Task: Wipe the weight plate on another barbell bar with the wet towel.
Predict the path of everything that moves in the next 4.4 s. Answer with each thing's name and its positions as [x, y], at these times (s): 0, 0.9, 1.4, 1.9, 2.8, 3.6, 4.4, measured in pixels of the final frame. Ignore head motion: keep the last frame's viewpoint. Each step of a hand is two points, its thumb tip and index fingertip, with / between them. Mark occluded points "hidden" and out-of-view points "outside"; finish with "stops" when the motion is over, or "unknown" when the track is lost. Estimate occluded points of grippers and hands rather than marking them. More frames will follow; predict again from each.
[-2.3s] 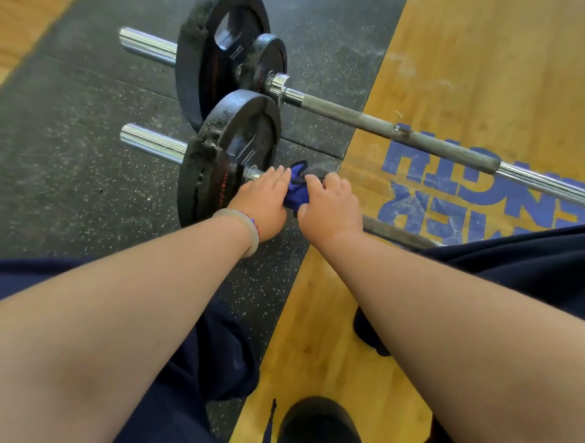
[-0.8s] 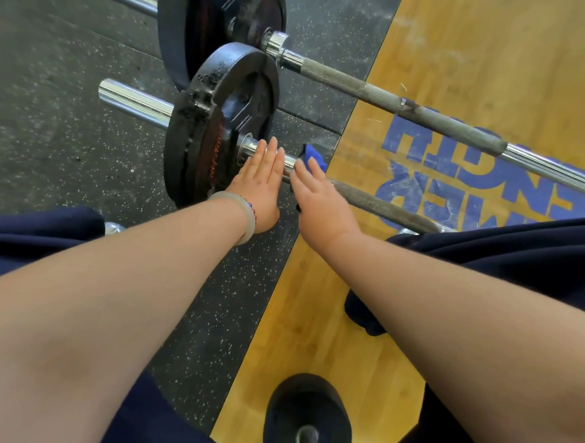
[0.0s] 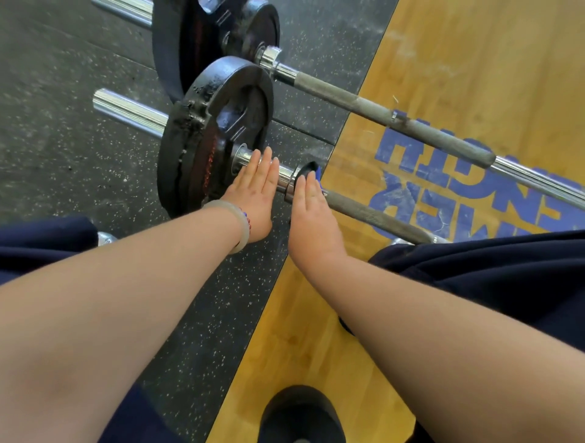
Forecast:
blue towel with black trim: [310, 174] [312, 184] [317, 172] [315, 177] [290, 200] [310, 179] hidden
left hand: [263, 209]/[271, 156] [286, 199]/[275, 148] [283, 200]/[276, 147] [280, 202]/[275, 148] [275, 200]/[275, 148] [260, 199]/[275, 147] [263, 199]/[276, 147]
right hand: [301, 216]/[306, 171] [301, 219]/[311, 183] [309, 201]/[324, 164] [304, 211]/[310, 177] [295, 203]/[293, 158] [294, 213]/[292, 168] [309, 212]/[319, 174]

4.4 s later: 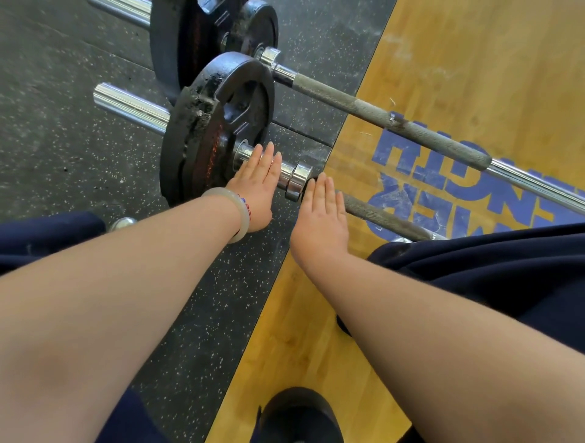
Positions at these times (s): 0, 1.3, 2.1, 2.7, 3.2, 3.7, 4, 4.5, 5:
blue towel with black trim: hidden [281, 183] [277, 164] [285, 201] [285, 174] [284, 170] [278, 166] [276, 173] [275, 180]
left hand: [261, 201]/[275, 150] [267, 183]/[275, 151] [271, 174]/[275, 164] [284, 170]/[283, 149] [293, 174]/[281, 145] [299, 164]/[278, 144] [285, 164]/[275, 150] [302, 181]/[287, 156] [263, 198]/[281, 158]
right hand: [307, 214]/[317, 176] [278, 200]/[285, 152] [291, 213]/[311, 165] [296, 210]/[314, 160] [299, 212]/[314, 163] stops

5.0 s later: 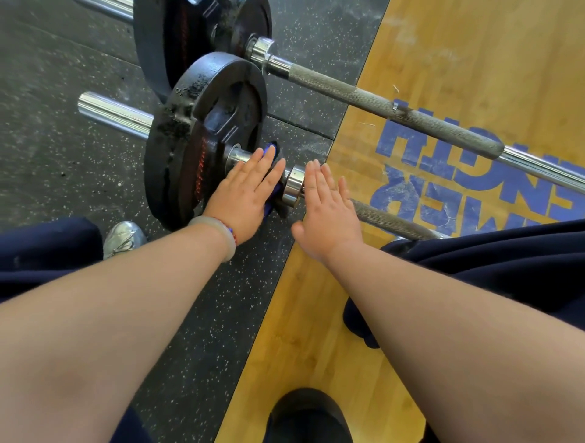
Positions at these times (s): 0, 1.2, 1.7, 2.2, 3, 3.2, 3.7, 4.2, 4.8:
blue towel with black trim: [272, 178] [273, 186] [262, 198] [280, 181] [290, 161] [283, 164] [271, 191] [282, 173] [288, 164]
left hand: [261, 198]/[278, 155] [282, 201]/[271, 145] [287, 140]/[272, 154] [277, 192]/[274, 157] [284, 174]/[281, 152] [286, 157]/[280, 124] [263, 210]/[261, 167] [275, 181]/[279, 138] [285, 172]/[280, 111]
right hand: [299, 215]/[312, 161] [297, 213]/[317, 157] [301, 212]/[316, 158] [298, 220]/[314, 167] [298, 218]/[314, 164] [298, 219]/[314, 165] [300, 217]/[315, 164] [298, 210]/[319, 156] [288, 180]/[297, 130]

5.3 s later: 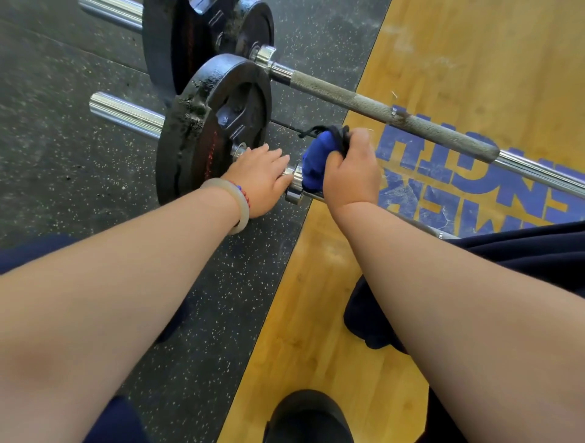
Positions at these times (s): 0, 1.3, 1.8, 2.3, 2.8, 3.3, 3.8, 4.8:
blue towel with black trim: [321, 157] [268, 200] [288, 188] [294, 187] [300, 193] [299, 207] [302, 211] [259, 209]
barbell with one black plate: [236, 153] [213, 190] [214, 182] stops
left hand: [289, 173]/[286, 162] [260, 216]/[268, 185] [256, 218]/[262, 182] [260, 216]/[263, 180] [261, 217]/[263, 179] [261, 216]/[263, 176] [264, 212]/[265, 171] [241, 214]/[239, 183]
right hand: [341, 152]/[340, 147] [263, 203]/[271, 184] [300, 186]/[298, 191] [302, 188]/[300, 188] [309, 204]/[307, 207] [300, 224]/[303, 200] [308, 236]/[301, 197] [258, 211]/[256, 180]

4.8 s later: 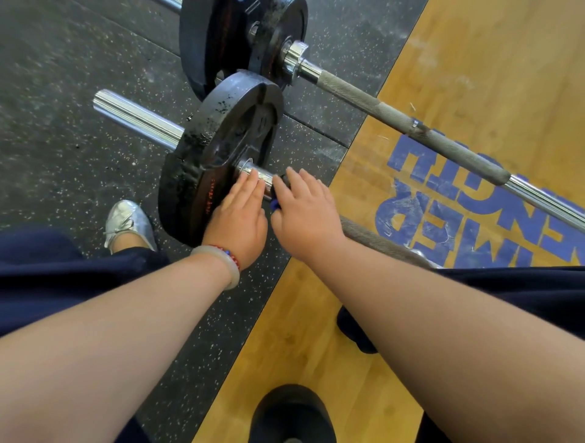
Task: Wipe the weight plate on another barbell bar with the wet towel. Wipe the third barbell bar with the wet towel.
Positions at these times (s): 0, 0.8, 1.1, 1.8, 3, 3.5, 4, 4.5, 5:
blue towel with black trim: [275, 203] [280, 180] [266, 184] [288, 198] hidden hidden hidden [266, 137] outside
left hand: [257, 205]/[258, 174] [253, 203]/[263, 174] [252, 204]/[262, 173] [275, 201]/[283, 169] [277, 201]/[295, 164] [271, 194]/[277, 151] [256, 118]/[281, 81] [257, 110]/[271, 96] outside
right hand: [274, 204]/[275, 173] [286, 173]/[283, 172] [268, 174]/[254, 158] [286, 208]/[301, 156] [300, 228]/[328, 168] [303, 222]/[332, 161] [293, 155]/[318, 110] [287, 105]/[309, 78] outside

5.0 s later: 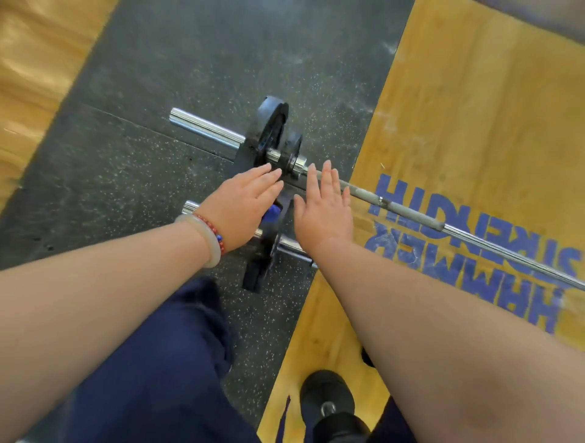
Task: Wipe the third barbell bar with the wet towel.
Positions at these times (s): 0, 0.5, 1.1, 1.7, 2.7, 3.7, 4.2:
blue towel with black trim: [271, 213] [122, 197] [159, 250] hidden [203, 225] [195, 221] [192, 215]
left hand: [251, 209]/[274, 180] [115, 177]/[157, 129] [149, 235]/[188, 191] [167, 215]/[193, 192] [219, 231]/[227, 216] [224, 229]/[235, 219] [225, 231]/[233, 211]
right hand: [300, 192]/[316, 162] [201, 181]/[246, 140] [213, 254]/[249, 210] [176, 242]/[206, 221] [231, 236]/[247, 223] stops

